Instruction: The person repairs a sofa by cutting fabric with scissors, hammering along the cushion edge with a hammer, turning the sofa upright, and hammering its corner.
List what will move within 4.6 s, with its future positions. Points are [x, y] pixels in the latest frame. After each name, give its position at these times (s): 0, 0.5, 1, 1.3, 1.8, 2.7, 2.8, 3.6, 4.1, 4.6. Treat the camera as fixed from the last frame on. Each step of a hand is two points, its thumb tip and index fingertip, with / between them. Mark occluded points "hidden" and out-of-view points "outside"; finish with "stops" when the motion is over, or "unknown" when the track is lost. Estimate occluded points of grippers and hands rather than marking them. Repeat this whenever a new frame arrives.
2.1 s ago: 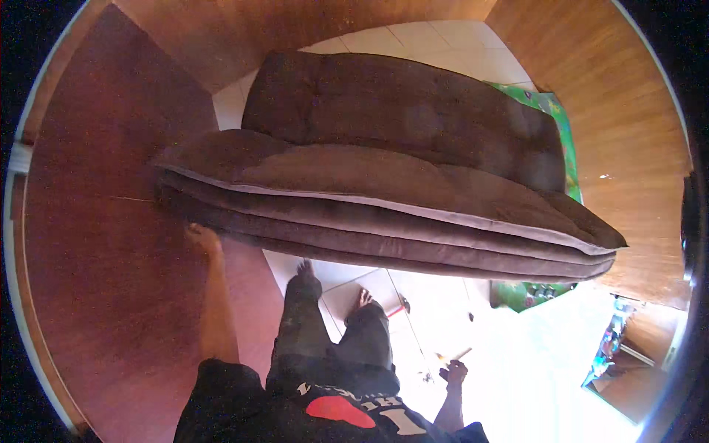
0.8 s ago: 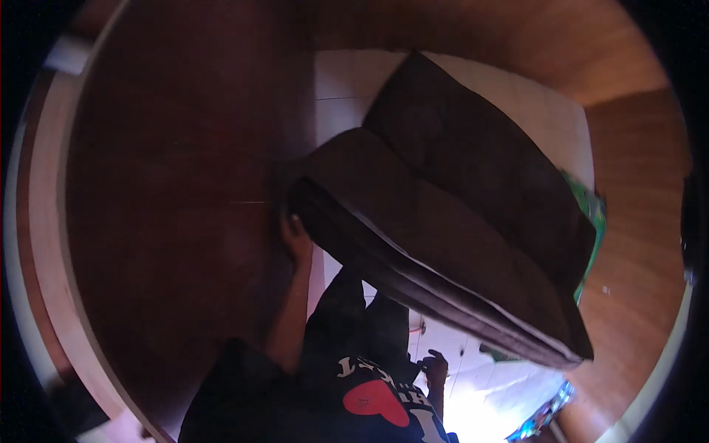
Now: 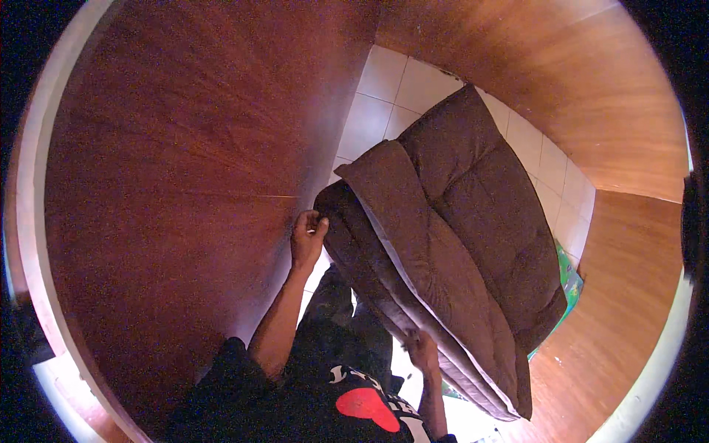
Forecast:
left hand: [326, 219]/[320, 214] [333, 227]/[323, 213] [330, 250]/[325, 236] [321, 257]/[317, 244] [312, 266]/[306, 255] [312, 273]/[311, 262] [313, 273]/[311, 262] [322, 272]/[321, 260] [319, 271]/[320, 259] [324, 265]/[322, 245]
right hand: [410, 337]/[410, 328] [353, 232]/[348, 221] [358, 263]/[354, 253] [353, 277]/[349, 265] [346, 298]/[340, 281] [342, 280]/[344, 272] [340, 282]/[342, 275] stops

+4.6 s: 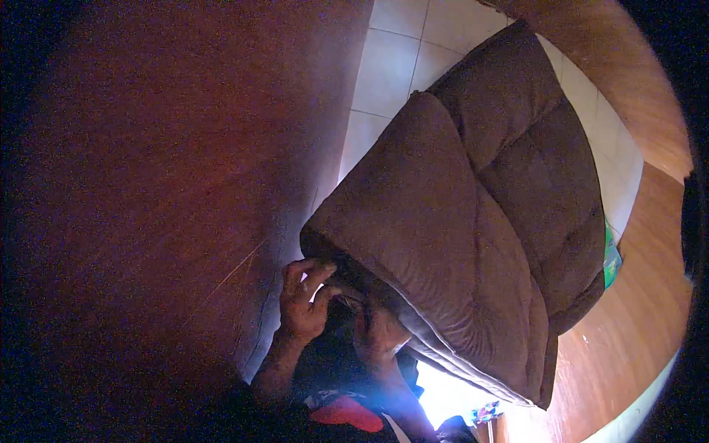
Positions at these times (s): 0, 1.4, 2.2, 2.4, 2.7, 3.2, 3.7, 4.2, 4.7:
claw hammer with orange handle: hidden hidden hidden hidden hidden [416, 304] [404, 317] [508, 415] [407, 333]
left hand: [337, 289]/[330, 268] [348, 244]/[304, 201] [334, 241]/[326, 229] [336, 263]/[326, 248] [334, 257]/[307, 239] [231, 147]/[220, 120] [295, 214]/[303, 188] [352, 231]/[343, 222] [356, 226]/[360, 220]
right hand: [357, 308]/[368, 295] [355, 271]/[377, 255] [415, 278]/[416, 277] [421, 267]/[422, 266] [429, 266]/[431, 263] [422, 294]/[425, 294] [428, 300]/[433, 304] [502, 391]/[514, 387] [460, 314]/[427, 316]

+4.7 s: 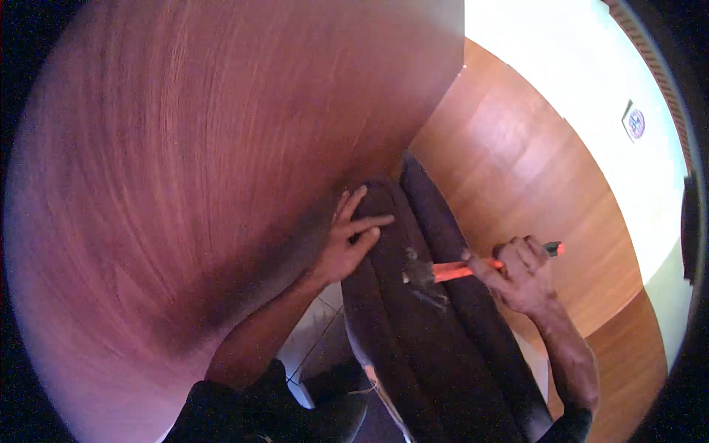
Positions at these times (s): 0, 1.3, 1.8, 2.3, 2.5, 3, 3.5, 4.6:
claw hammer with orange handle: [460, 269] [470, 304] [469, 296] [462, 288] [449, 286] [449, 273] [475, 265] [430, 222]
left hand: [375, 232]/[387, 218] [385, 282]/[403, 264] [384, 277]/[403, 262] [383, 278]/[403, 261] [380, 276]/[401, 258] [379, 273]/[397, 254] [380, 256]/[380, 227] [381, 245]/[367, 223]
right hand: [489, 273]/[466, 261] [488, 293]/[466, 282] [486, 293]/[467, 277] [481, 288]/[465, 268] [479, 294]/[457, 271] [475, 286]/[462, 261] [485, 284]/[482, 254] [453, 262]/[445, 216]

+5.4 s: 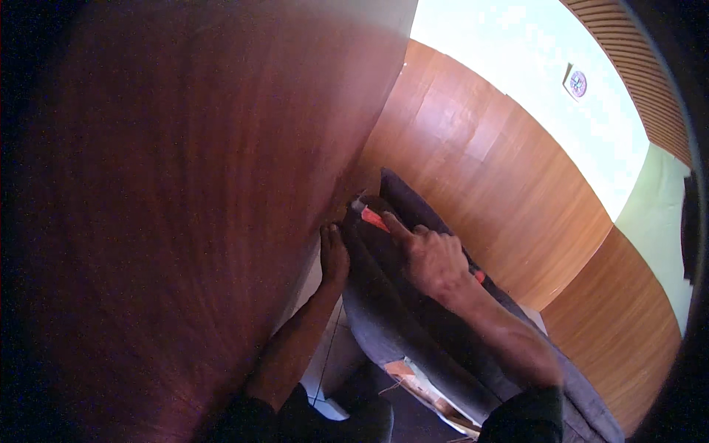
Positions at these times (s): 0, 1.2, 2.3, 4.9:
claw hammer with orange handle: [383, 225] [517, 320] outside outside
left hand: [334, 228]/[331, 220] [419, 293]/[425, 282] [448, 271]/[450, 248] [446, 315]/[446, 304]
right hand: [413, 246]/[393, 207] [500, 361]/[525, 319] outside unknown

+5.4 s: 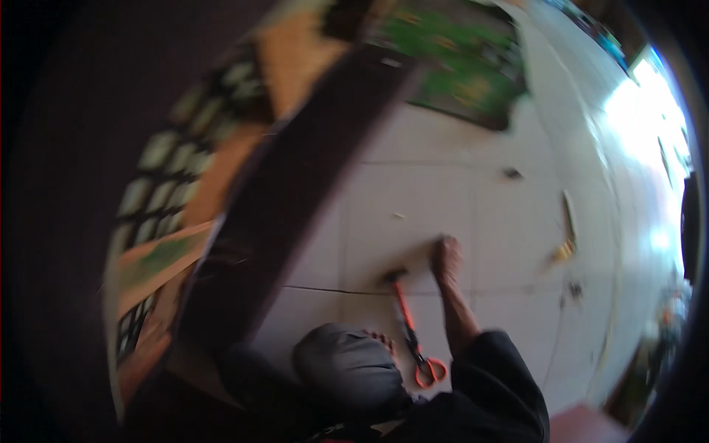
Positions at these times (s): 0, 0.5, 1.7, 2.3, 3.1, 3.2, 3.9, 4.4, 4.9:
claw hammer with orange handle: [402, 302] hidden [161, 431] [92, 379] hidden hidden hidden hidden hidden
left hand: [113, 394]/[107, 388] [290, 365]/[287, 346] [103, 419]/[99, 415] [110, 418]/[110, 415] [107, 415]/[110, 411] [113, 418]/[115, 416] [114, 421]/[116, 421] [111, 418]/[114, 418] [110, 419]/[113, 413]
right hand: [440, 247]/[441, 242] [301, 340]/[306, 328] outside/[152, 437] [89, 387]/[82, 360] [101, 406]/[105, 398] [96, 410]/[100, 400] [125, 403]/[128, 401] [110, 413]/[110, 405] [95, 411]/[99, 408]

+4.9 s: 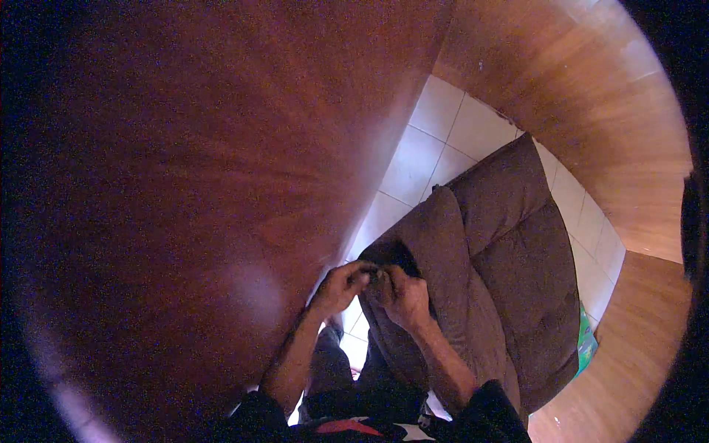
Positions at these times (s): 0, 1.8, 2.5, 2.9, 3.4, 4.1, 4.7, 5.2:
claw hammer with orange handle: hidden hidden hidden hidden [371, 283] [355, 358] [412, 292] [399, 262]
small pale scrap pad: hidden hidden [375, 266] [376, 265] [376, 265] [390, 241] [382, 263] hidden
left hand: [367, 278]/[372, 271] [373, 269]/[376, 265] [361, 275]/[357, 264] [335, 318]/[333, 315] [332, 338]/[330, 334] [381, 274]/[376, 268] [370, 265]/[366, 262] [368, 257]/[361, 253]
right hand: [380, 277]/[382, 271] [384, 263]/[386, 265] [386, 297]/[377, 273] [350, 339]/[352, 319] [368, 283]/[371, 279] [364, 370]/[370, 367] [405, 317]/[411, 297] [394, 278]/[400, 273]

